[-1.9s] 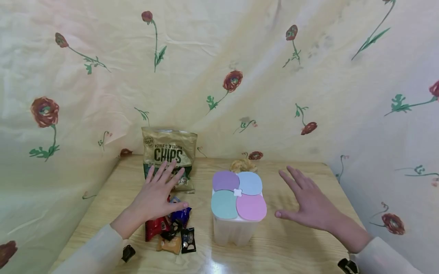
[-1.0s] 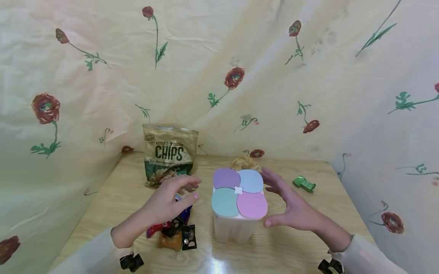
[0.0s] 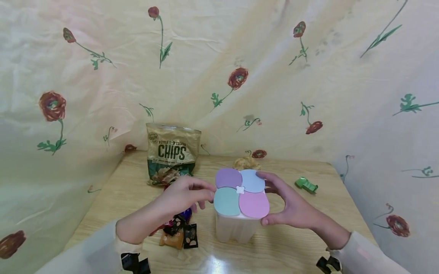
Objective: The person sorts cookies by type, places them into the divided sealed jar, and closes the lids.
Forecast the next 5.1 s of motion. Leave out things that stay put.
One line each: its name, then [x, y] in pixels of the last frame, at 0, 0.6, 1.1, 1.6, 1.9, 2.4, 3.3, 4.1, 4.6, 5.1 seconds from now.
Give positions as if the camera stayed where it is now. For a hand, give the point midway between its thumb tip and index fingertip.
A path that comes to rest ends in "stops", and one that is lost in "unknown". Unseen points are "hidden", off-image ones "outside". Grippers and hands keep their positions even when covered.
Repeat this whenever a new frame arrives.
mint green flip lid of the divided jar: [226, 201] [226, 201] [227, 200] [226, 199] [228, 196] [234, 189] stops
left hand: [222, 192] [223, 196] [223, 193] [223, 194] [225, 187] [233, 179] [234, 178] [234, 178] [217, 173] [194, 185]
right hand: [267, 197] [265, 196] [265, 196] [265, 196] [265, 196] [265, 196] [260, 198] [255, 202] stops

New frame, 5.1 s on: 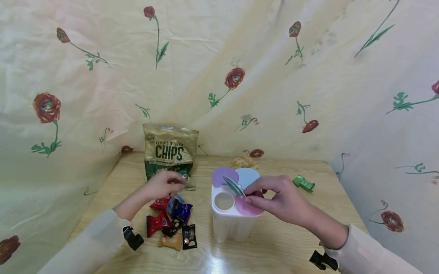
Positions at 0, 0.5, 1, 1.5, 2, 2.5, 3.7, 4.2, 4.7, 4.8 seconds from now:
dark blue cookie packet: [182, 212] [182, 212] [182, 212] [186, 211] [186, 209] [191, 209] [184, 206] [188, 186] [212, 187] [221, 189]
left hand: [192, 185] [189, 201] [189, 206] [187, 207] [188, 204] [196, 205] [191, 200] [189, 181] [199, 178] [203, 179]

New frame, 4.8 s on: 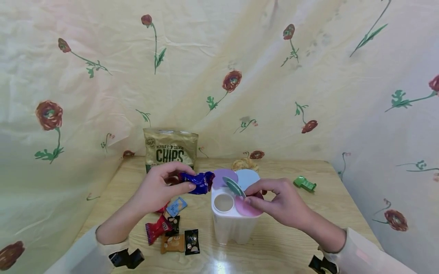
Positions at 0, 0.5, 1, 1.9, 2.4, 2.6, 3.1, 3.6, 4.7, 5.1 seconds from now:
dark blue cookie packet: [199, 183] [215, 194] [220, 200] [224, 200] [222, 201] [224, 203] [225, 204] [224, 206] hidden hidden
left hand: [201, 180] [221, 191] [227, 197] [234, 196] [227, 197] [231, 200] [235, 202] [233, 208] [188, 184] [169, 191]

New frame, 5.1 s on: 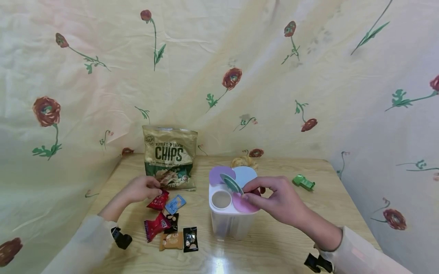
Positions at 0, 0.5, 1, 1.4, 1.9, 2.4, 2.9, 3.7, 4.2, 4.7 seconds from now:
red cookie packet: [159, 200] [160, 199] [159, 199] [158, 198] [153, 198] [160, 183] [181, 183] [215, 191] [218, 197] [218, 197]
left hand: [168, 189] [165, 197] [167, 200] [166, 199] [160, 196] [163, 181] [182, 182] [216, 191] [223, 194] [230, 195]

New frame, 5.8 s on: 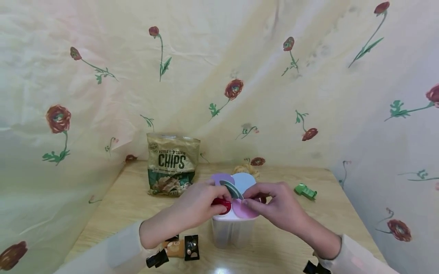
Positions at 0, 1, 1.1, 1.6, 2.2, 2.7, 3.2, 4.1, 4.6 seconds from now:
red cookie packet: [222, 205] [223, 207] [223, 210] [222, 229] stops
red cookie packet: [160, 232] [160, 232] [160, 232] [160, 232] [160, 232] [161, 231] [161, 231] [154, 224] [157, 208]
left hand: [236, 206] [235, 218] [234, 222] [216, 200] [176, 215] [170, 225] [170, 228] [166, 223] [169, 206]

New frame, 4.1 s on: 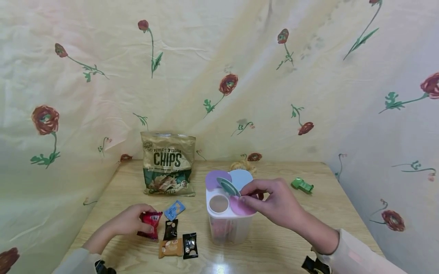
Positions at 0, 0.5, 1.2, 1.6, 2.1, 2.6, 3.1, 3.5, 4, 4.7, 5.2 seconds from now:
red cookie packet: [150, 225] [152, 209] [177, 189] [194, 190] [211, 196] [216, 198] [217, 198] [219, 198] [218, 201] [222, 204] [221, 207]
left hand: [163, 223] [165, 205] [184, 187] [202, 189] [220, 197] [226, 198] [229, 202] [224, 192] [227, 197] [237, 206] [231, 216]

